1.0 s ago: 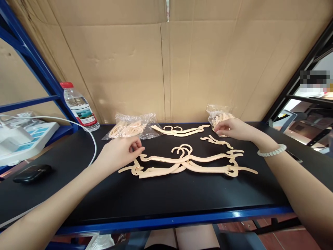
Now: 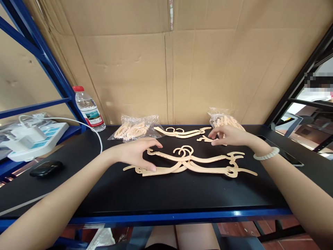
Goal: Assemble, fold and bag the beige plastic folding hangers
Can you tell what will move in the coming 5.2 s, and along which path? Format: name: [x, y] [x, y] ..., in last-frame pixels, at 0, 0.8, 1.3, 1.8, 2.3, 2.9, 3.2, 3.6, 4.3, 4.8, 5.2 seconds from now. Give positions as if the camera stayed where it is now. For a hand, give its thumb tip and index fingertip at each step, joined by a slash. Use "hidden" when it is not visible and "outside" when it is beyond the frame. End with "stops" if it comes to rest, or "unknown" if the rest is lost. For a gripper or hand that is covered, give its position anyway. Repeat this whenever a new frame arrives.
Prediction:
stack of beige folding hangers: [185, 164] [184, 164] [185, 164] [187, 165] [191, 170] [191, 171] [191, 171] [191, 173] stops
left hand: [156, 169]/[162, 149] [159, 168]/[161, 166] [180, 171]/[177, 167] [183, 170]/[180, 171] [184, 179]/[183, 177] [175, 177]/[179, 171] [175, 174]/[177, 176] [174, 176]/[178, 176] [183, 177]/[184, 178] [183, 179]/[184, 180] [179, 155]/[177, 152]
right hand: [212, 144]/[209, 141] [199, 171]/[198, 169] [196, 173]/[198, 169] [197, 174]/[197, 171] [201, 180]/[197, 174] [214, 179]/[209, 171] [215, 178]/[215, 175] [219, 178]/[216, 175] [207, 181]/[200, 178] [210, 185]/[198, 179] [209, 138]/[210, 140]

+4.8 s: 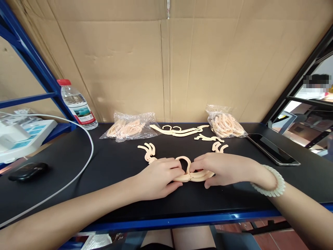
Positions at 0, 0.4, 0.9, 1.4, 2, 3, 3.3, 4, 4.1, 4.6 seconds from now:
beige folding hanger: [180, 134] [180, 134] [180, 134] [179, 134] [179, 134] [186, 133] [187, 132] [195, 126] [203, 133] [215, 132]
beige hanger end piece: [203, 138] [204, 137] [203, 137] [172, 144] [153, 132] [145, 131] [145, 130] [144, 135] [150, 139] [149, 138]
left hand: [180, 181]/[180, 182] [176, 156]/[173, 153] [160, 139]/[162, 142] [180, 149]/[179, 146] [161, 131]/[160, 136] [158, 129]/[164, 132] [161, 130]/[167, 133] [163, 135]/[171, 135] [167, 140]/[176, 141] [163, 136]/[170, 138]
right hand: [207, 187]/[195, 180] [207, 137]/[208, 139] [207, 137]/[206, 137] [166, 140]/[168, 139] [178, 131]/[178, 130] [198, 133]/[197, 133] [201, 130]/[198, 130] [184, 144]/[180, 134] [181, 147]/[173, 142] [184, 143]/[180, 144]

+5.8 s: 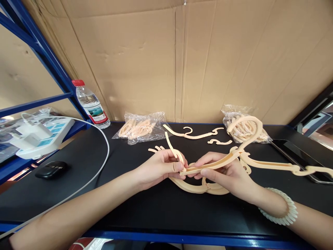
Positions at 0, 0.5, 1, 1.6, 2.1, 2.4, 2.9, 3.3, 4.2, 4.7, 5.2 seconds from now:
beige folding hanger: [240, 151] [246, 160] [248, 159] [250, 159] [243, 150] [216, 125] [207, 138] [215, 173] [210, 181] [207, 176] [206, 175]
beige hanger end piece: [174, 151] [174, 152] [172, 153] [167, 151] [163, 154] [155, 135] [157, 133] [161, 145] [162, 157] [163, 155] [160, 154]
left hand: [190, 166]/[185, 167] [188, 169]/[185, 168] [190, 168]/[182, 168] [191, 164]/[183, 168] [191, 162]/[184, 167] [177, 143]/[168, 145] [168, 139]/[162, 132] [167, 147]/[163, 140] [163, 156]/[155, 158] [162, 153]/[151, 155] [160, 141]/[147, 146]
right hand: [200, 172]/[196, 168] [203, 174]/[196, 167] [204, 174]/[197, 168] [203, 171]/[196, 164] [201, 164]/[197, 161] [221, 136]/[213, 134] [245, 119]/[244, 126] [248, 137]/[239, 138] [259, 150]/[250, 150] [249, 147]/[244, 148] [240, 139]/[237, 139]

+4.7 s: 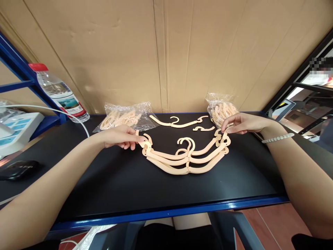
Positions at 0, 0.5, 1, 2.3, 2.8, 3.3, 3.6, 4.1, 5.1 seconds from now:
beige folding hanger: [173, 125] [173, 125] [173, 125] [173, 125] [173, 125] [178, 122] [183, 127] [185, 117] [198, 130]
beige hanger end piece: [203, 128] [203, 128] [202, 129] [174, 151] [154, 125] [149, 124] [154, 127] [151, 131] [163, 144]
left hand: [147, 142]/[135, 146] [144, 131]/[130, 137] [152, 130]/[141, 138] [177, 157]/[177, 156] [162, 132]/[158, 133] [158, 129]/[155, 133] [163, 133]/[161, 135] [162, 136]/[162, 135] [174, 146]/[173, 149]
right hand: [227, 131]/[223, 133] [220, 125]/[218, 125] [205, 132]/[204, 131] [184, 148]/[177, 155] [175, 125]/[179, 125] [181, 125]/[184, 127] [193, 122]/[194, 127] [197, 121]/[197, 118] [180, 142]/[177, 145]

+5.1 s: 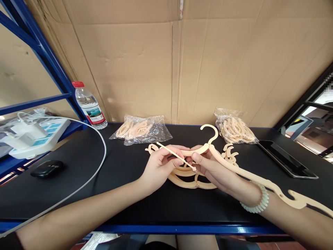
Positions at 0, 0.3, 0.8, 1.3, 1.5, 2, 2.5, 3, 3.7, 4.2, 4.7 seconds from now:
beige folding hanger: [209, 145] [216, 141] [225, 138] [229, 144] [230, 145] [232, 146] [229, 143] [227, 144] [230, 146] [233, 155] [233, 154]
beige hanger end piece: [177, 156] [181, 158] [163, 142] [160, 148] [160, 149] [162, 141] [167, 144] [169, 146] [168, 146] [165, 148] [164, 147]
left hand: [186, 158]/[185, 161] [187, 161]/[188, 163] [171, 143]/[168, 146] [177, 150]/[174, 146] [178, 153]/[175, 148] [177, 149]/[175, 149] [177, 151]/[176, 154] [180, 155]/[176, 159] [178, 156]/[175, 159] stops
right hand: [192, 155]/[188, 157] [196, 149]/[198, 154] [203, 145]/[208, 146] [199, 154]/[201, 151] [199, 154]/[199, 151] [201, 152]/[201, 150] [200, 152]/[200, 151] [198, 159]/[197, 157] [198, 159]/[198, 158] [200, 161]/[197, 160] [198, 162]/[194, 160]

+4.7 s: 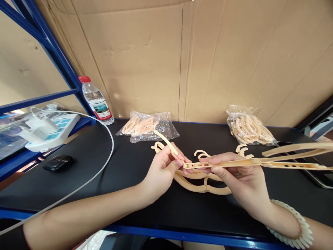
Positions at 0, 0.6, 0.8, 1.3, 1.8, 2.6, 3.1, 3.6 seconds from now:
beige folding hanger: [258, 161] [257, 159] [255, 157] [250, 146] [222, 119] [208, 139] [212, 148] [210, 166]
beige hanger end piece: [172, 148] [168, 150] [168, 149] [167, 149] [156, 134] [151, 127] [155, 132] [157, 150]
left hand: [191, 158]/[181, 162] [190, 160]/[181, 162] [190, 159]/[183, 161] [192, 159]/[185, 158] [179, 141]/[172, 141] [169, 132]/[163, 133] [161, 133]/[162, 133] [155, 151]/[155, 150]
right hand: [210, 166]/[206, 164] [209, 166]/[208, 162] [209, 166]/[209, 161] [210, 159]/[208, 155] [240, 130]/[231, 124] [260, 126]/[260, 126] [271, 142]/[265, 140] [267, 154]/[261, 148]

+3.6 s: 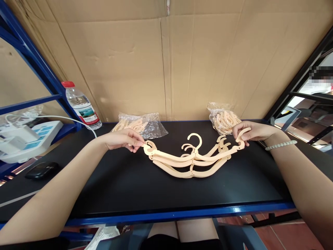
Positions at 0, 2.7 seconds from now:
beige hanger end piece: [145, 144] [139, 156]
left hand: [144, 147]/[145, 147] [159, 192]/[166, 184]
right hand: [238, 140]/[234, 136] [308, 201]/[287, 173]

